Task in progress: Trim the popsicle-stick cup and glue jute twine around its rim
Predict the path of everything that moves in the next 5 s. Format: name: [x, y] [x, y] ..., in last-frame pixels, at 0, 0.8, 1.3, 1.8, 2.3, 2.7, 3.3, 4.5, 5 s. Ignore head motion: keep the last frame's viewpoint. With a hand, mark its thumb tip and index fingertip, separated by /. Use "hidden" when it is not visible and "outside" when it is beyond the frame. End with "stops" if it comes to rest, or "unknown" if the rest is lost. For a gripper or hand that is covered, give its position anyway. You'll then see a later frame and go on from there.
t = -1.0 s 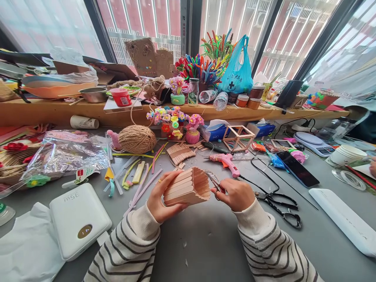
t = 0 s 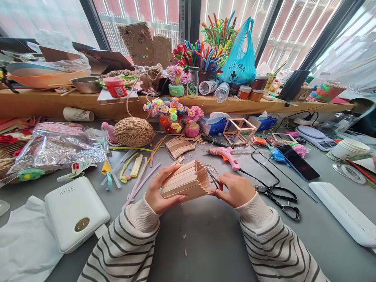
popsicle-stick cup: [186, 181] [183, 181] [186, 187] [187, 186] [187, 187] [183, 184] [190, 182] [194, 181] [189, 178]
small metal scissors: [215, 179] [216, 180] [216, 183] [215, 179] [219, 180] [211, 192] [207, 198] stops
left hand: [187, 196]/[181, 167] [182, 193]/[177, 166] [183, 197]/[182, 170] [184, 193]/[183, 170] [180, 188]/[182, 170] [177, 177]/[177, 172] [185, 178]/[184, 169] [191, 174]/[186, 172] [182, 175]/[180, 166]
right hand: [208, 191]/[221, 191] [213, 184]/[221, 190] [211, 190]/[224, 194] [213, 184]/[220, 191] [213, 189]/[223, 188] [209, 218]/[217, 209] [208, 210]/[209, 223] [202, 207]/[212, 227] [201, 205]/[215, 223]

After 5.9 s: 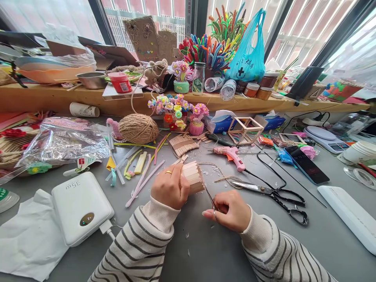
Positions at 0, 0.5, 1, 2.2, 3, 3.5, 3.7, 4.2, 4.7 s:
popsicle-stick cup: [192, 178] [191, 178] [193, 179] [191, 180] [190, 176] [173, 171] [180, 175] [182, 183] [187, 185]
small metal scissors: [211, 200] [210, 198] [212, 202] [209, 201] [227, 180] [225, 179] [220, 177] [223, 180] [223, 180]
left hand: [183, 176]/[183, 165] [182, 177]/[183, 165] [186, 179]/[183, 166] [187, 180]/[184, 167] [182, 177]/[179, 164] [180, 179]/[168, 161] [183, 180]/[169, 160] [181, 175]/[178, 164] [186, 178]/[180, 161]
right hand: [201, 215]/[222, 218] [204, 212]/[226, 216] [202, 222]/[225, 221] [204, 216]/[219, 229] [234, 183]/[235, 209] [224, 181]/[228, 187] [223, 182]/[221, 183] [190, 193]/[196, 161] [188, 191]/[197, 160]

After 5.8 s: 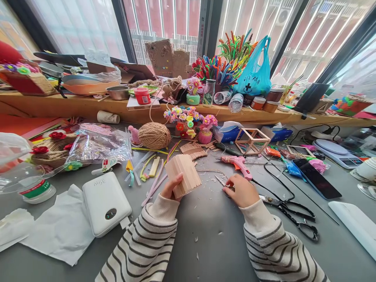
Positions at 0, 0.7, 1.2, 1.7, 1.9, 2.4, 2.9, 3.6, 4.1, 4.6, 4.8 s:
popsicle-stick cup: [183, 175] [180, 171] [176, 172] [189, 176] [193, 177] [192, 175] [194, 175] [195, 176] [205, 183] [197, 180] [187, 176]
small metal scissors: [223, 183] [215, 189] [220, 184] [222, 170] [218, 170] [221, 169] [223, 172] [232, 172] [234, 174] [227, 174] [218, 183]
left hand: [183, 173]/[186, 165] [170, 168]/[183, 163] [165, 165]/[189, 170] [180, 167]/[195, 166] [184, 169]/[196, 166] [192, 173]/[196, 165] [205, 185]/[203, 170] [202, 189]/[184, 165] [207, 196]/[196, 169] [178, 165]/[188, 164] [170, 164]/[179, 164]
right hand: [225, 187]/[227, 187] [224, 192]/[221, 191] [222, 188]/[223, 191] [215, 176]/[213, 175] [211, 176]/[209, 173] [215, 173]/[214, 176] [216, 176]/[212, 174] [226, 173]/[223, 188] [219, 179]/[218, 183] [214, 178]/[212, 184] [210, 187]/[219, 197]

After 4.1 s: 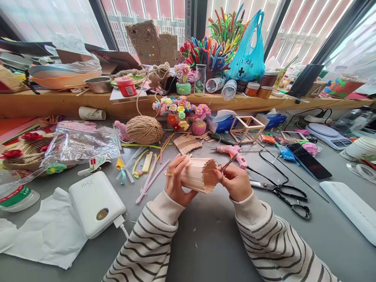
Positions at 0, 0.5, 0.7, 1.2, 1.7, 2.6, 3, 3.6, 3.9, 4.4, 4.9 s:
popsicle-stick cup: [199, 175] [191, 173] [180, 170] [177, 171] [177, 172] [179, 174] [178, 173] [178, 172] [178, 172] [178, 173] [180, 175]
small metal scissors: [228, 164] [221, 164] [212, 173] [205, 180] [206, 181] [207, 181] [206, 180] [207, 179] [207, 179] [207, 180] [209, 184]
left hand: [202, 187]/[188, 161] [169, 159]/[181, 157] [161, 159]/[171, 158] [154, 167]/[165, 159] [153, 169]/[164, 159] [154, 169]/[166, 160] [153, 168]/[165, 160] [153, 165]/[166, 161] [154, 166]/[167, 161] [153, 166]/[166, 160] [153, 169]/[167, 160]
right hand: [213, 170]/[213, 174] [208, 170]/[206, 175] [204, 179]/[214, 187] [198, 188]/[212, 192] [202, 186]/[214, 194] [202, 189]/[214, 195] [202, 186]/[214, 196] [206, 182]/[214, 191] [203, 185]/[214, 193] [201, 190]/[215, 194] [202, 195]/[216, 199]

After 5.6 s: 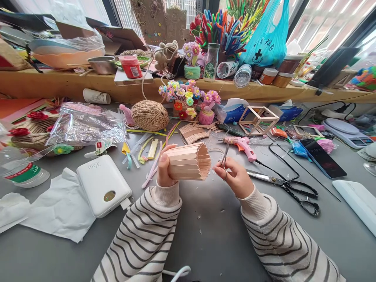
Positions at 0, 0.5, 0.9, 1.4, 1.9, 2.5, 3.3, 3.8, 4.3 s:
popsicle-stick cup: [188, 162] [194, 165] [197, 164] [198, 165] [191, 160] stops
small metal scissors: [224, 159] [224, 156] [227, 157] [229, 156] [222, 162] [217, 168] [217, 169] [218, 171] [217, 168]
left hand: [163, 154]/[175, 146] [173, 154]/[182, 148] [180, 152]/[190, 148] [183, 153]/[200, 149] [173, 151]/[190, 147] [172, 155]/[180, 148] [170, 155]/[176, 146] [170, 150]/[183, 148] [172, 147]/[188, 148]
right hand: [213, 168]/[215, 172] [213, 165]/[210, 168] [216, 165]/[216, 171] [218, 163]/[217, 170] [214, 173]/[215, 173] [212, 175]/[224, 176] [212, 176]/[225, 181] [216, 176]/[228, 183] [215, 173]/[225, 182]

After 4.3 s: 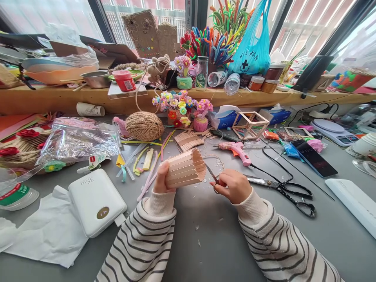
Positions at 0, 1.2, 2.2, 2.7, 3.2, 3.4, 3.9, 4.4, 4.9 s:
small metal scissors: [213, 175] [213, 178] [212, 179] [216, 180] [223, 184] [223, 184] [222, 183] [216, 185] [215, 183]
left hand: [167, 159]/[183, 157] [172, 159]/[187, 158] [168, 159]/[180, 160] [170, 160]/[181, 161] [174, 160]/[182, 162] [173, 161]/[182, 163] [168, 160]/[177, 161] [162, 160]/[176, 161] [158, 169]/[168, 158]
right hand: [211, 181]/[222, 189] [211, 184]/[223, 191] [209, 185]/[223, 195] [209, 190]/[223, 191] [218, 195]/[235, 191] [218, 195]/[236, 191] [219, 191]/[236, 192] [210, 202]/[227, 194] [204, 196]/[221, 196]

